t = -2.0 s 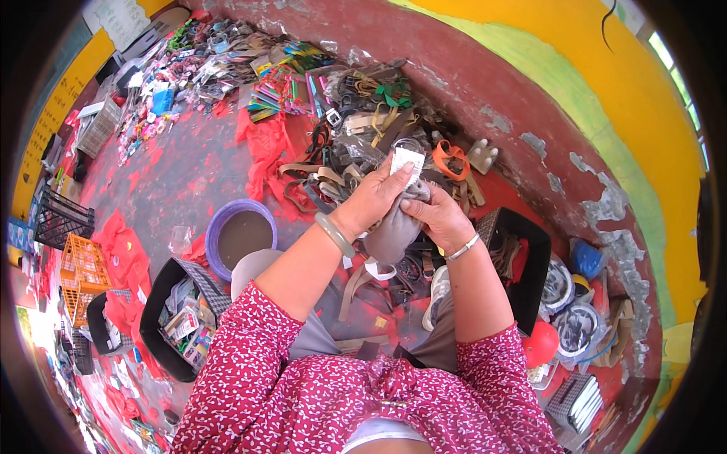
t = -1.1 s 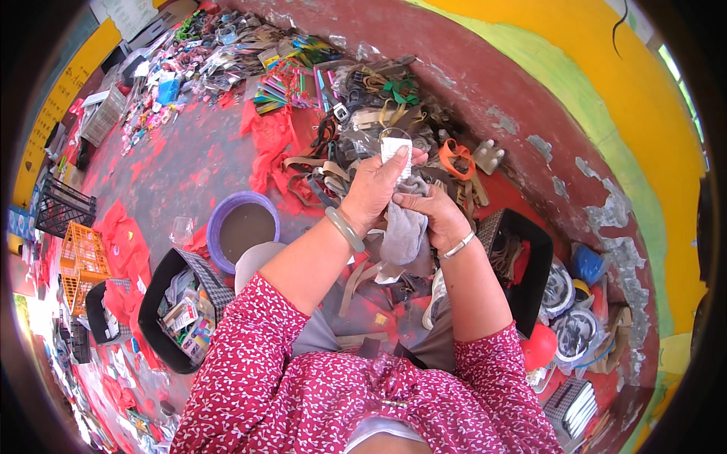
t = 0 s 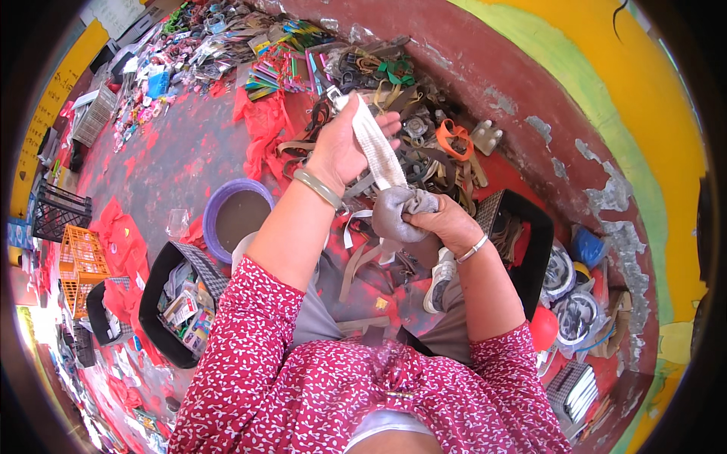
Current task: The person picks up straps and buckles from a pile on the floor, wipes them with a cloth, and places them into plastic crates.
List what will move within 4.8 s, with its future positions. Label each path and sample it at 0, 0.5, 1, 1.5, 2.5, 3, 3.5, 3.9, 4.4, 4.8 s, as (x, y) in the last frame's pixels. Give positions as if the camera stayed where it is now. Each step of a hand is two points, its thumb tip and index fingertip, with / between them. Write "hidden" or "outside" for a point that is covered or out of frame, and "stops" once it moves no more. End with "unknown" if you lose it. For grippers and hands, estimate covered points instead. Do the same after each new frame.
grey cloth: (400, 212) (460, 151) (388, 178) (404, 160) (467, 162) (396, 200) (404, 198) (402, 204) (396, 195) (401, 202)
white woven belt: (381, 157) (400, 161) (378, 141) (383, 227) (385, 162) (400, 136) (399, 137) (392, 135) (379, 136) (377, 150)
left hand: (355, 97)/(375, 101) (386, 120)/(420, 129) (358, 114)/(391, 111) (381, 117)/(418, 117) (385, 108)/(406, 110) (403, 128)/(422, 125) (417, 143)/(426, 129) (397, 128)/(414, 131) (377, 115)/(396, 125) (364, 106)/(384, 115)
right hand: (407, 216)/(398, 207) (447, 156)/(462, 133) (402, 198)/(384, 172) (394, 170)/(400, 133) (495, 142)/(475, 137) (405, 169)/(402, 145) (408, 176)/(398, 162) (394, 181)/(387, 174) (387, 179)/(380, 178) (391, 195)/(384, 186)

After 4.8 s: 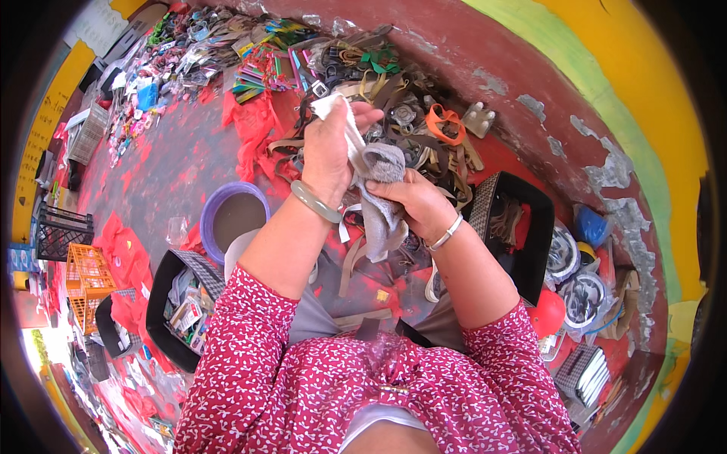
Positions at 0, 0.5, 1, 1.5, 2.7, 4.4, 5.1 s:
grey cloth: (382, 193) (398, 206) (402, 186) (434, 158) (433, 126) (373, 153) (448, 127)
white woven belt: (353, 142) (341, 153) (367, 147) (371, 133) (398, 178) (347, 249) (380, 161)
left hand: (335, 98)/(358, 105) (277, 90)/(308, 86) (355, 115)/(367, 106) (327, 97)/(357, 86) (378, 123)/(426, 131) (347, 125)/(383, 118) (364, 122)/(380, 114)
right hand: (370, 187)/(363, 178) (390, 211)/(381, 195) (388, 200)/(382, 177) (443, 148)/(435, 141) (413, 128)/(419, 105) (371, 152)/(366, 125) (470, 111)/(447, 110)

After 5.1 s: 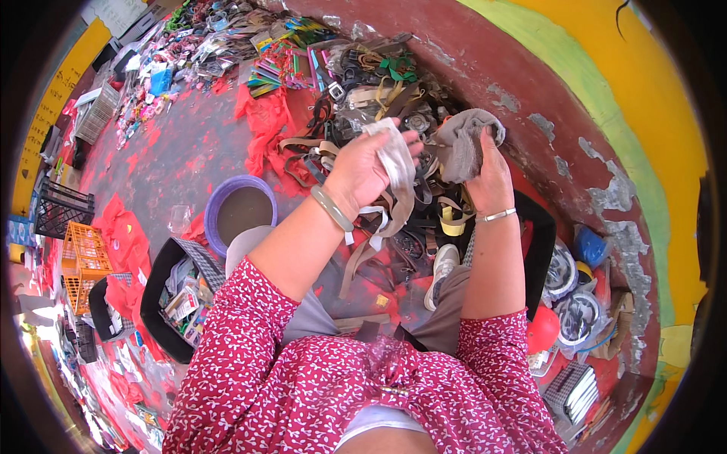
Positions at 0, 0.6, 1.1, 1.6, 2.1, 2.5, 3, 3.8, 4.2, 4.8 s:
grey cloth: (466, 141) (417, 157) (429, 157) (434, 152) (462, 163) (453, 142) (388, 153) (424, 182) (404, 195) (436, 133)
white woven belt: (398, 168) (380, 151) (387, 152) (393, 149) (392, 167) (381, 151) (387, 218) (346, 138) (384, 147) (387, 158)
left hand: (386, 128)/(401, 122) (360, 104)/(375, 99) (404, 129)/(432, 143) (417, 146)/(417, 127) (362, 109)/(384, 107) (357, 106)/(391, 100) (362, 120)/(397, 114) (316, 89)/(341, 74) (336, 94)/(381, 104) (358, 115)/(391, 113)
right hand: (489, 128)/(466, 124) (434, 144)/(413, 137) (414, 158)/(419, 137) (422, 155)/(420, 143) (470, 143)/(463, 140) (478, 133)/(466, 117) (389, 169)/(387, 144) (430, 161)/(419, 150) (406, 181)/(396, 161) (451, 141)/(450, 118)

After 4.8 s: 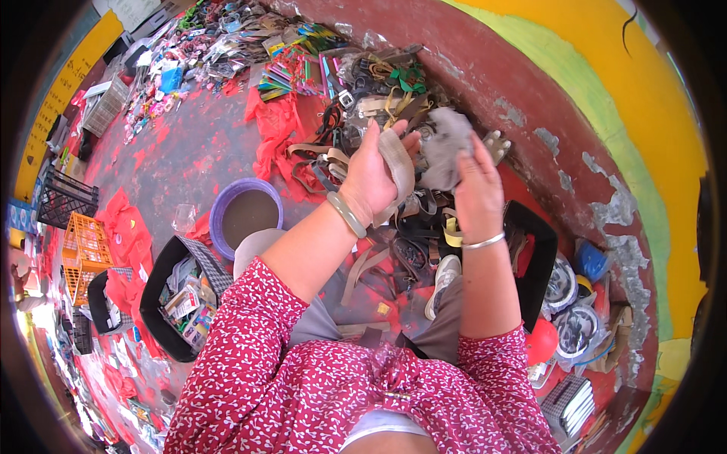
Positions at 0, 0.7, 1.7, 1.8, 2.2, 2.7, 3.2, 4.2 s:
grey cloth: (446, 145) (408, 230) (466, 247) (467, 246) (486, 249) (486, 247) (477, 287) (561, 182)
white woven belt: (398, 168) (392, 157) (385, 166) (387, 165) (385, 158) (366, 167) (265, 142) (342, 13)
left hand: (372, 124)/(404, 124) (362, 110)/(418, 116) (309, 95)/(319, 89) (304, 95)/(314, 88) (281, 94)/(295, 82) (236, 121)/(246, 111) (60, 111)/(73, 87) unknown
right hand: (461, 154)/(461, 131) (410, 205)/(399, 196) (442, 228)/(442, 226) (446, 228)/(446, 226) (468, 221)/(471, 220) (464, 222)/(466, 220) (454, 258)/(445, 248) (592, 119)/(586, 123)

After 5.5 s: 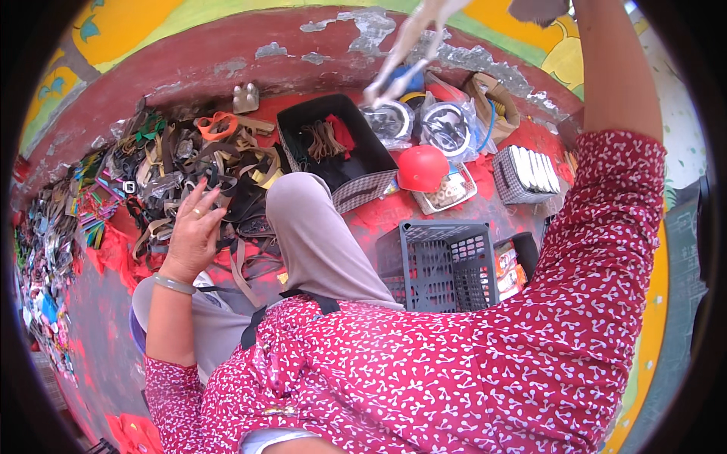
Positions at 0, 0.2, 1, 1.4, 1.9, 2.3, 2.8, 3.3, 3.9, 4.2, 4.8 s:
grey cloth: (537, 10) (524, 34) (487, 128) (283, 130) (263, 201) (258, 179) (207, 145) (146, 150) (190, 238) (212, 248) (216, 250)
white woven belt: (411, 34) (468, 56) (456, 173) stops
dark brown belt with ring buckle: hidden hidden hidden hidden hidden hidden (199, 163) (91, 166) (145, 262) (129, 308) (142, 299)
left hand: (215, 220)/(223, 211) (209, 229)/(212, 221) (196, 265)/(193, 265) (194, 273)/(192, 271) (188, 293)/(183, 290) (189, 292)/(186, 282) (190, 280)/(189, 279) (176, 254)/(180, 251) (147, 309)/(148, 286) (134, 332)/(136, 310) (147, 328)/(150, 308)
right hand: outside outside (477, 101)/(473, 110) (254, 112)/(248, 116) (248, 188)/(254, 181) (242, 164)/(245, 164) (187, 120)/(186, 119) (99, 106)/(99, 108) (157, 188)/(148, 211) (191, 216)/(185, 227) (179, 190)/(177, 205)

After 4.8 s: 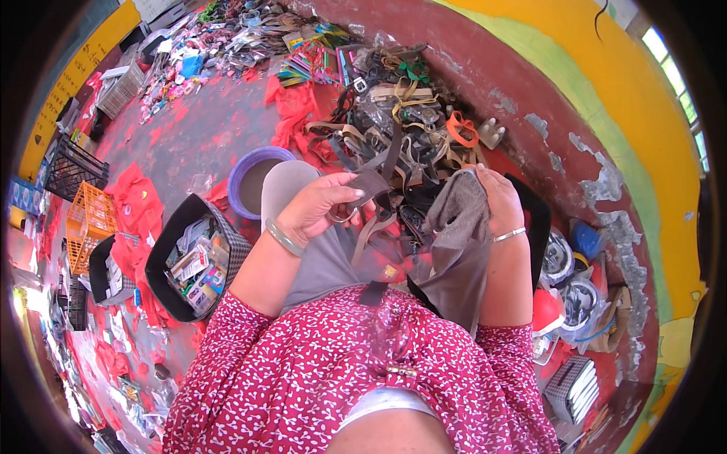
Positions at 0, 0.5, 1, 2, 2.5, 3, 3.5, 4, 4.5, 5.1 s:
grey cloth: (457, 218) (381, 222) (379, 236) (391, 238) (391, 243) (397, 243) (452, 265) (429, 168) (404, 141) (393, 151)
dark brown belt with ring buckle: (381, 176) (390, 166) (383, 193) (391, 178) (378, 183) (371, 162) (371, 150) (406, 109) (402, 184) (387, 100)
left hand: (359, 193)/(370, 186) (365, 216)/(375, 214) (373, 210)/(370, 199) (393, 174)/(394, 161) (378, 155)/(372, 139) (349, 108)/(347, 98) (288, 54)/(295, 51) (328, 90)/(341, 99) (402, 92)/(418, 106) (386, 82)/(400, 90)
right hand: (481, 164)/(466, 167) (387, 188)/(371, 179) (381, 226)/(371, 214) (385, 200)/(378, 199) (383, 211)/(377, 212) (395, 225)/(390, 221) (439, 247)/(435, 246) (441, 126)/(433, 128) (405, 103)/(400, 109) (389, 120)/(386, 123)

